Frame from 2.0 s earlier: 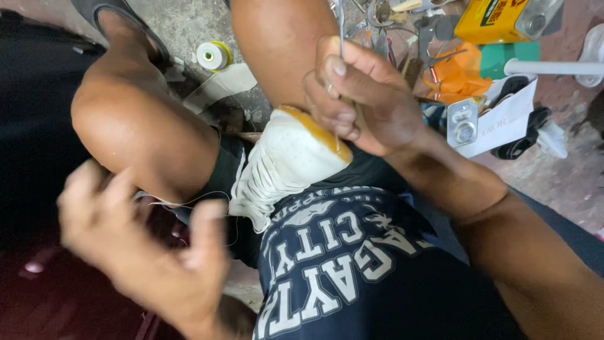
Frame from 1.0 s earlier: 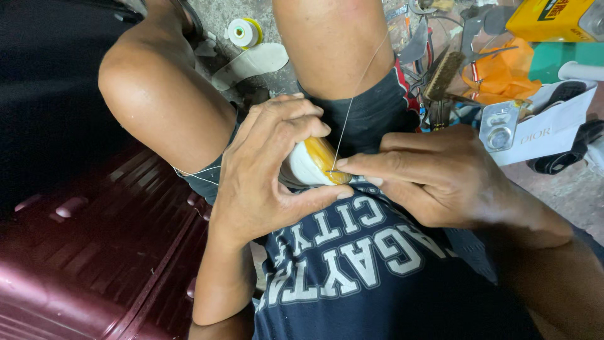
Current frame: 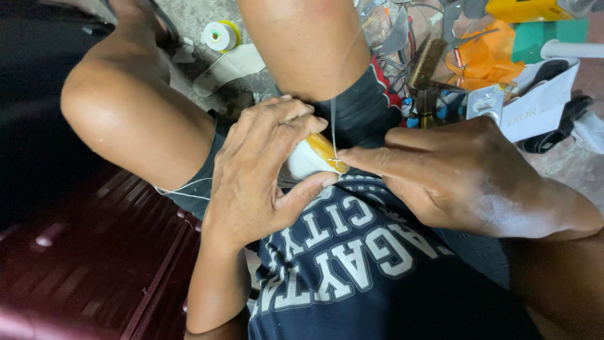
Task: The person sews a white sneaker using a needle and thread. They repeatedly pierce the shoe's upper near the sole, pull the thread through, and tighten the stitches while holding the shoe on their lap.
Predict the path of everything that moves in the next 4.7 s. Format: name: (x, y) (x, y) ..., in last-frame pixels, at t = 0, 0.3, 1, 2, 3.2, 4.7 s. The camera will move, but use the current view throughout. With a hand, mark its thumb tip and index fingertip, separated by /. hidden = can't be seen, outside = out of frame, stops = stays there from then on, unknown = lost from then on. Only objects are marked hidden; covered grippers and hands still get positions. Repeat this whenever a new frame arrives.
white sneaker with gum sole: (307, 158) (307, 153) (326, 138) (296, 130) (281, 143) (286, 120)
wooden-handled stitching awl: (345, 163) (346, 157) (369, 140) hidden (436, 110) (436, 110)
white sewing thread: (334, 123) (334, 123) (334, 123) (334, 123) (205, 222) (229, 200)
left hand: (339, 181)/(316, 121) (338, 172)/(314, 118) (352, 156)/(336, 106) (357, 142)/(347, 94) (197, 228)/(179, 227) (209, 233)/(218, 229)
right hand: (381, 179)/(346, 153) (392, 177)/(344, 148) (405, 167)/(370, 137) (383, 135)/(384, 129) (259, 185)/(250, 178) (247, 176)/(246, 165)

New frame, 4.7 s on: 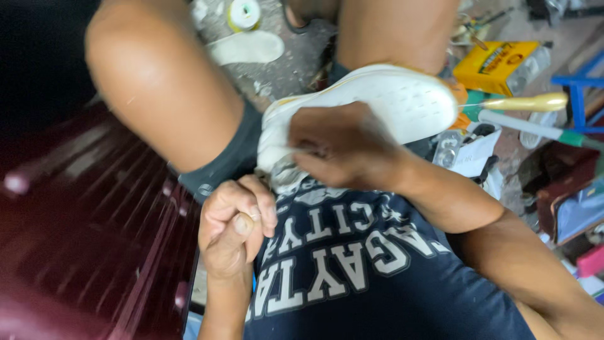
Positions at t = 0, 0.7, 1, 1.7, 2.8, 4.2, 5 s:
white sneaker with gum sole: (359, 109) (338, 109) (331, 116) (337, 115) (319, 122) (301, 122) (292, 129)
wooden-handled stitching awl: (521, 103) (521, 103) (521, 103) (521, 103) (459, 155) (428, 149) (433, 144)
white sewing thread: (264, 181) (452, 102) stops
left hand: (248, 212)/(258, 209) (297, 167)/(287, 165) (271, 160)/(267, 149) (290, 164)/(288, 148) (281, 165)/(294, 148) (274, 175)/(290, 159) (266, 162)/(279, 146)
right hand: (295, 158)/(301, 145) (305, 191)/(300, 178) (302, 189)/(291, 175) (289, 192)/(291, 181) (451, 163)/(459, 159) (427, 165)/(442, 153) (427, 152)/(438, 147)

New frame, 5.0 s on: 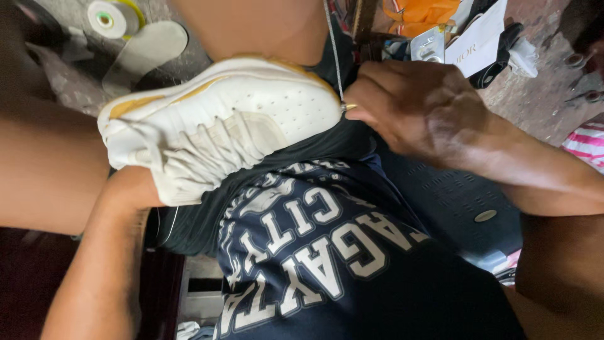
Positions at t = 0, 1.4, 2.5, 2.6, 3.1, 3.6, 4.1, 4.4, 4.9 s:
white sneaker with gum sole: (219, 125) (202, 146) (201, 139) (202, 138) (231, 132) (226, 132) stops
wooden-handled stitching awl: (351, 108) (401, 70) (386, 101) (393, 98) (460, 47) (451, 64) (405, 68) (416, 98) (403, 102)
white sewing thread: (335, 57) (337, 45) (317, 56) (322, 54) (368, 105) (386, 101) (367, 101) (364, 127) (369, 129)
left hand: (204, 173)/(214, 148) (180, 227)/(182, 208) (348, 113)/(339, 109) (350, 111)/(342, 108) (351, 136)/(348, 82) (379, 103)/(371, 86) (358, 109)/(357, 72) (361, 131)/(375, 76) (385, 151)/(388, 29)
right hand: (356, 112)/(369, 100) (353, 118)/(415, 73) (373, 102)/(360, 118) (377, 102)/(367, 118) (430, 79)/(430, 61) (418, 97)/(418, 83) (382, 98)/(366, 90) (391, 138)/(382, 135) (355, 133)/(353, 114)

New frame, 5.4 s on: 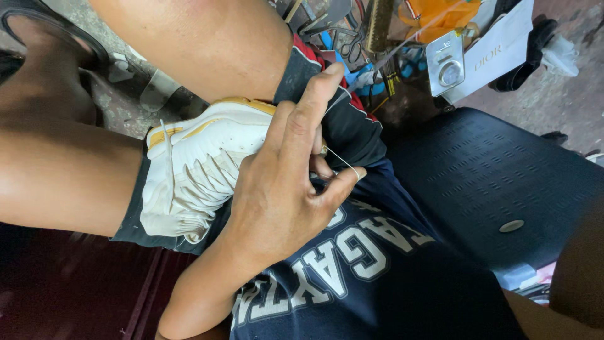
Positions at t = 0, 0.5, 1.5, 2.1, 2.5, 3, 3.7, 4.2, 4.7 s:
white sneaker with gum sole: (210, 161) (210, 161) (219, 156) (232, 151) (226, 154) (224, 152) (219, 154) (222, 155) (224, 160)
wooden-handled stitching awl: (368, 131) (372, 135) (348, 97) (368, 85) (358, 87) (350, 102) (350, 108) (353, 117) (355, 109)
white sewing thread: (338, 156) (327, 146) (183, 237) (157, 251) (165, 246) (338, 118) (332, 122) (342, 126) (191, 236)
left hand: (359, 173)/(331, 60) (363, 156)/(315, 45) (215, 233)/(148, 224) (131, 263)/(151, 289) (158, 271)/(159, 255) (195, 217)/(190, 240) (164, 235)/(164, 235) (203, 209)/(195, 201) (172, 231)/(160, 232)
right hand: (399, 98)/(391, 81) (379, 128)/(363, 111) (318, 138)/(323, 94) (332, 121)/(342, 73) (324, 122)/(332, 76) (316, 137)/(326, 93) (319, 136)/(329, 93) (321, 141)/(330, 94) (326, 138)/(335, 89)

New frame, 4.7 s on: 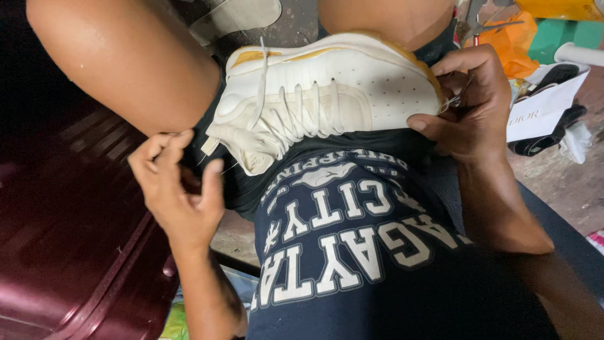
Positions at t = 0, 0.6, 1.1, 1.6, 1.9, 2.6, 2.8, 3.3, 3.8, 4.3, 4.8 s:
white sneaker with gum sole: (321, 94) (327, 89) (308, 91) (288, 91) (288, 90) (298, 85) (293, 87) (293, 85) (313, 75) (316, 78) (325, 87)
wooden-handled stitching awl: (457, 99) (464, 95) (444, 110) (458, 128) (473, 106) (434, 110) (425, 110) (430, 103) (511, 84) (460, 67) (488, 57)
white sewing thread: (222, 168) (216, 160) (431, 113) (415, 101) (415, 102) (401, 121) (397, 123) (406, 118) (439, 111) (376, 80) (447, 116)
left hand: (208, 154)/(194, 150) (192, 171)/(193, 160) (246, 136)/(242, 126) (235, 135)/(236, 128) (234, 130)/(241, 113) (247, 129)/(244, 111) (243, 123)/(240, 107) (232, 132)/(230, 125) (382, 134)/(376, 64) (402, 126)/(392, 56) (259, 121)/(256, 97)
right hand: (408, 118)/(446, 72) (417, 111)/(458, 65) (398, 128)/(428, 87) (422, 165)/(449, 66) (408, 154)/(443, 45) (386, 126)/(405, 76) (384, 129)/(401, 82) (384, 122)/(401, 80) (480, 90)/(467, 101) (432, 59)/(428, 80) (478, 46)/(466, 72)

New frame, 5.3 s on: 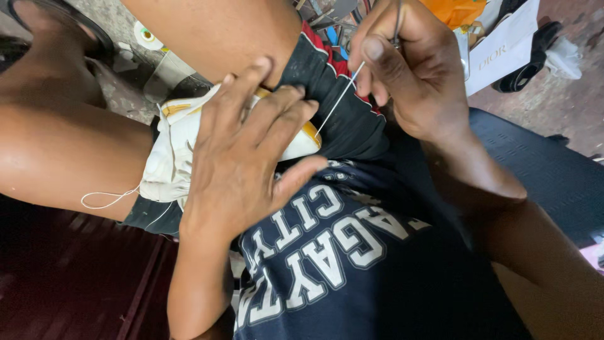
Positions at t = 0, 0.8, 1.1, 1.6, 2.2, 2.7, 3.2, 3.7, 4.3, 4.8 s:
white sneaker with gum sole: (217, 146) (237, 170) (228, 170) (243, 173) (240, 160) (214, 148) (219, 137) (213, 137) (202, 140) (193, 139)
wooden-handled stitching awl: (396, 42) (387, 99) (373, 111) (315, 181) (317, 169) (297, 145) (304, 128) hidden hidden hidden
white sewing thread: (340, 99) (289, 127) (273, 134) (304, 89) stops
left hand: (319, 165)/(298, 113) (269, 209)/(247, 148) (251, 214)/(232, 152) (280, 200)/(255, 152) (291, 187)/(270, 137) (295, 166)/(272, 117) (292, 145)/(287, 97) (294, 136)/(286, 89) (294, 131)/(287, 82) (291, 124)/(284, 76)
right hand: (377, 46)/(373, 63) (362, 101)/(350, 82) (348, 110)/(334, 97) (318, 178)/(286, 166) (330, 168)/(294, 150) (336, 161)/(298, 134) (347, 152)/(314, 120) (349, 140)/(311, 115) (337, 124)/(320, 104) (322, 126)/(326, 114)

